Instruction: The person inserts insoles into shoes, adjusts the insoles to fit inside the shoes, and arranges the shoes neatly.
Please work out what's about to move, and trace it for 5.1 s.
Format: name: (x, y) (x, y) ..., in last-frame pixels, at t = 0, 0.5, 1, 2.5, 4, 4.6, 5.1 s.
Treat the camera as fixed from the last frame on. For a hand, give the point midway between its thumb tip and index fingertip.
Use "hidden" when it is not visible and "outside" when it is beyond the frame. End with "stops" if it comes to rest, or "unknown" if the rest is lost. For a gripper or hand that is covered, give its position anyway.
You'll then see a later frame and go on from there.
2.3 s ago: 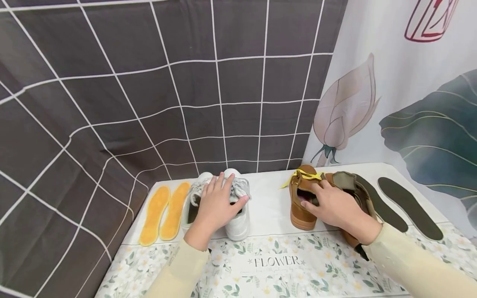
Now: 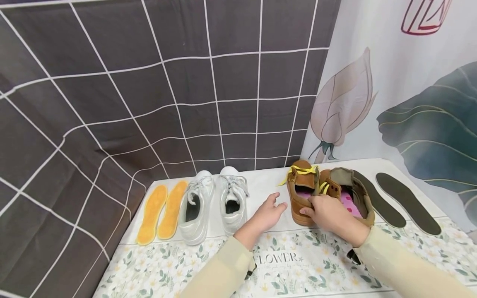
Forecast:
brown shoe with yellow laces: (303, 194) (303, 194) (294, 195) (270, 229) (272, 230) stops
left hand: (286, 198) (282, 197) (280, 194) (264, 225) (269, 213) stops
right hand: (310, 212) (309, 206) (304, 214) (280, 261) (279, 263) (279, 262) (294, 230)

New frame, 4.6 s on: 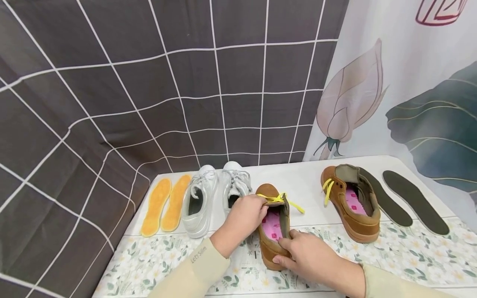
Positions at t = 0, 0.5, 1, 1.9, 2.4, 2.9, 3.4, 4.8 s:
dark green insole: (386, 201) (386, 201) (386, 201) (386, 201) (384, 198) (383, 195) (382, 193) (385, 192)
right hand: (281, 257) (297, 226) (347, 172) unknown

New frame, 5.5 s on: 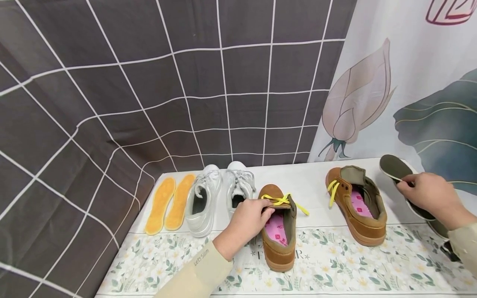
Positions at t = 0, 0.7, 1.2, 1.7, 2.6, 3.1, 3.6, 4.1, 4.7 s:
dark green insole: (408, 187) (377, 178) (352, 193) (334, 216) (320, 246) (307, 244) (293, 237) (285, 238) (283, 237)
right hand: (409, 189) (378, 180) (351, 193) (333, 219) (321, 251) (308, 248) (292, 237) (284, 230) (280, 222)

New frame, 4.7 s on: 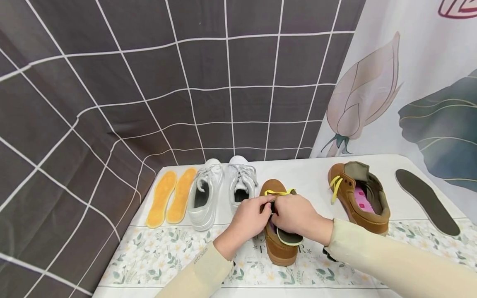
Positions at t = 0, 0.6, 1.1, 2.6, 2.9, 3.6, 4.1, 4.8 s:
brown shoe with yellow laces: (280, 224) (281, 224) (281, 225) (282, 225) (282, 224) (281, 223) (280, 223) (291, 209)
dark green insole: (286, 232) (286, 229) (284, 229) (280, 229) (280, 229) (281, 224) (280, 223) (292, 207)
left hand: (277, 201) (276, 201) (277, 200) (277, 202) (277, 201) (268, 208) (266, 215) (282, 202)
right hand: (283, 217) (280, 222) (282, 218) (279, 226) (282, 232) (290, 232) (289, 251) (306, 236)

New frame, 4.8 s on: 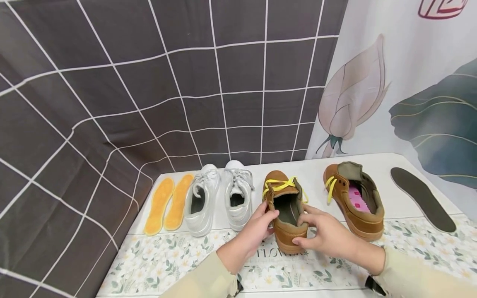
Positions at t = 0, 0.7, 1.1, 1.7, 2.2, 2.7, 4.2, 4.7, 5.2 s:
brown shoe with yellow laces: (285, 212) (316, 195) (319, 196) (312, 202) stops
brown shoe with yellow laces: (355, 200) (355, 200) (355, 200) (355, 200) (355, 200) (356, 200) (362, 192) (365, 178) (343, 176)
dark green insole: (286, 209) (312, 190) (314, 191) stops
left hand: (277, 205) (302, 192) (305, 196) (298, 198) (299, 198) (300, 200) (293, 200) (291, 197) (288, 184)
right hand: (301, 238) (323, 214) (324, 216) (338, 209) (365, 214) (368, 228) (375, 218) (381, 209) (364, 219)

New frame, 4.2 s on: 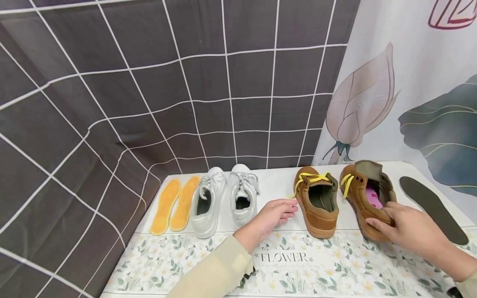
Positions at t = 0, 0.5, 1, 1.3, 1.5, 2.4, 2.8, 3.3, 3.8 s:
brown shoe with yellow laces: (369, 199) (372, 185) (350, 182) (319, 195) (308, 202) (293, 228) (297, 227) (293, 226) (284, 228)
left hand: (299, 206) (297, 202) (294, 189) (292, 190) (290, 196) (288, 224) (293, 224) (291, 227) (278, 223)
right hand: (383, 227) (389, 218) (370, 226) (346, 241) (332, 247) (303, 268) (304, 267) (301, 269) (292, 269)

